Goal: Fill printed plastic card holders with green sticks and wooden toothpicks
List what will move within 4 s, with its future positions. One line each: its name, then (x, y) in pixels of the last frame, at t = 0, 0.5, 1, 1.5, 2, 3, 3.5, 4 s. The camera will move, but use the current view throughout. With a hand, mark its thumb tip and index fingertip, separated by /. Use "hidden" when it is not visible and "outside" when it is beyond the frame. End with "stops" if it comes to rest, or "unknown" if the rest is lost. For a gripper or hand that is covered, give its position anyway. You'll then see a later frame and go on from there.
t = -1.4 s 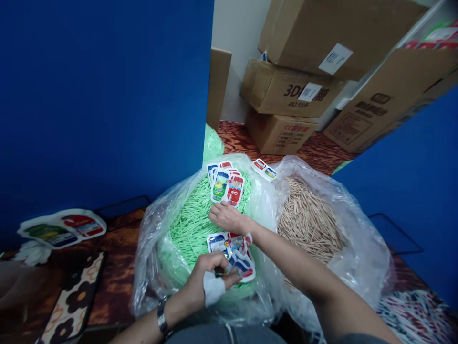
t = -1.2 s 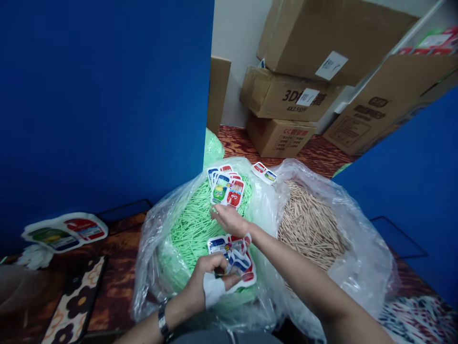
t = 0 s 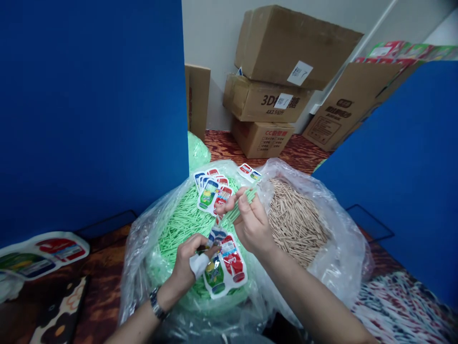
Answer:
printed red and green plastic pouch: (217, 239) (214, 233) (216, 234) (215, 218) (214, 203) hidden hidden hidden
stack of printed plastic pouches: (214, 192) (214, 192) (214, 192) (214, 192) (214, 192) (211, 187) (230, 205) (236, 266)
small bunch of green sticks: (238, 205) (221, 218) hidden hidden hidden hidden hidden hidden
left hand: (214, 248)/(207, 255) (213, 243)/(209, 248) (208, 236)/(206, 235) (214, 221)/(206, 204) (209, 199)/(205, 198) (207, 192)/(198, 182) (219, 217)/(206, 191) (219, 272)/(216, 249)
right hand: (242, 196)/(236, 196) (226, 217)/(218, 207) (229, 213)/(230, 213) (229, 202)/(233, 205) (222, 192)/(227, 185) (212, 175)/(214, 169) (232, 200)/(232, 191) (238, 279)/(234, 249)

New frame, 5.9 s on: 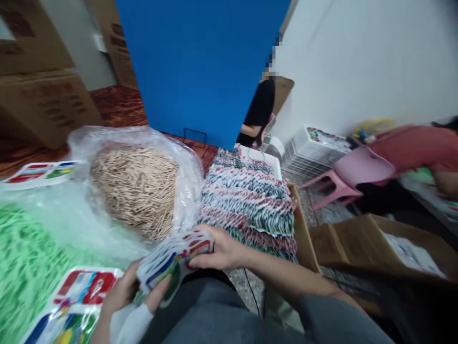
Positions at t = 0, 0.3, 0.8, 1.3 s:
stack of printed plastic pouches: (174, 260) (259, 232) (261, 238) (251, 236)
left hand: (162, 277)/(157, 258) (252, 243)/(247, 234) (255, 241)/(252, 240) (245, 247)/(244, 243)
right hand: (191, 270)/(186, 242) (269, 234)/(264, 220) (260, 232)/(258, 226) (251, 232)/(249, 224)

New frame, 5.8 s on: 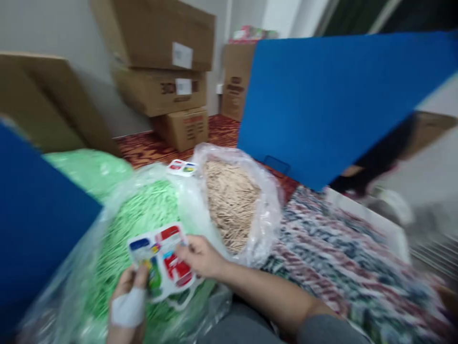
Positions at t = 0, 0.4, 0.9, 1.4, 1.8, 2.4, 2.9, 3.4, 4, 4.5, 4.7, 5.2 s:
printed red and green plastic pouch: (162, 262) (158, 268) (164, 268) (173, 264) (173, 265) (176, 263) (185, 264) (188, 268) (192, 269) (193, 264) (194, 261) (189, 261)
small bunch of wooden toothpicks: hidden hidden hidden hidden hidden hidden hidden hidden hidden hidden (239, 218) (231, 211)
right hand: (174, 251)/(172, 260) (159, 273)/(154, 281) (158, 261)/(176, 260) (195, 243)/(188, 230) (200, 233)/(204, 212) (210, 233)/(205, 221) (224, 230)/(218, 226) (246, 241)/(249, 242) (234, 240)/(235, 242) (236, 227)/(236, 231) (236, 212)/(234, 215) (229, 210)/(225, 213)

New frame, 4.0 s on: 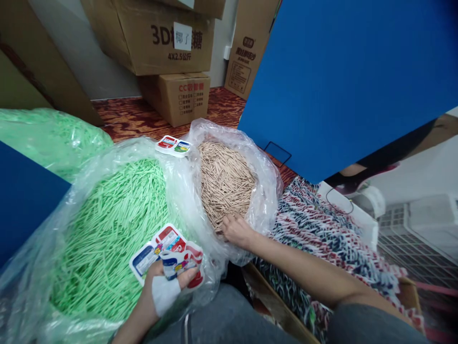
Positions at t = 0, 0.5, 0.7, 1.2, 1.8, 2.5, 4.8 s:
printed red and green plastic pouch: (180, 262) (181, 258) (182, 256) (177, 256) (187, 242) (191, 240) hidden
small bunch of wooden toothpicks: hidden hidden (235, 209) (227, 202) (233, 195) (214, 212) hidden
right hand: (226, 229)/(227, 230) (231, 218)/(230, 221) (233, 203)/(229, 206) (226, 200)/(220, 202) (232, 185)/(227, 186) (211, 213)/(200, 212) unknown

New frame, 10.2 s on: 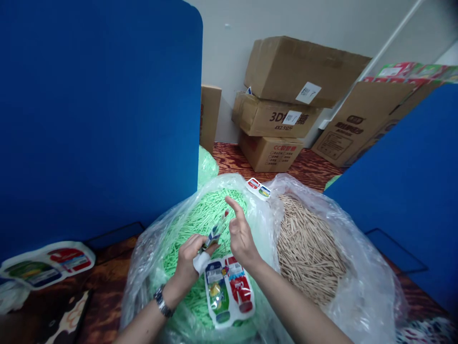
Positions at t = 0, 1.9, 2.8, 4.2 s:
printed red and green plastic pouch: (215, 235) hidden (220, 186) (220, 186)
printed red and green plastic pouch: (229, 290) (229, 289) (229, 251) (237, 262)
right hand: (231, 220)/(226, 200) (231, 257)/(230, 249) (243, 239)/(239, 240) (299, 271)/(292, 262)

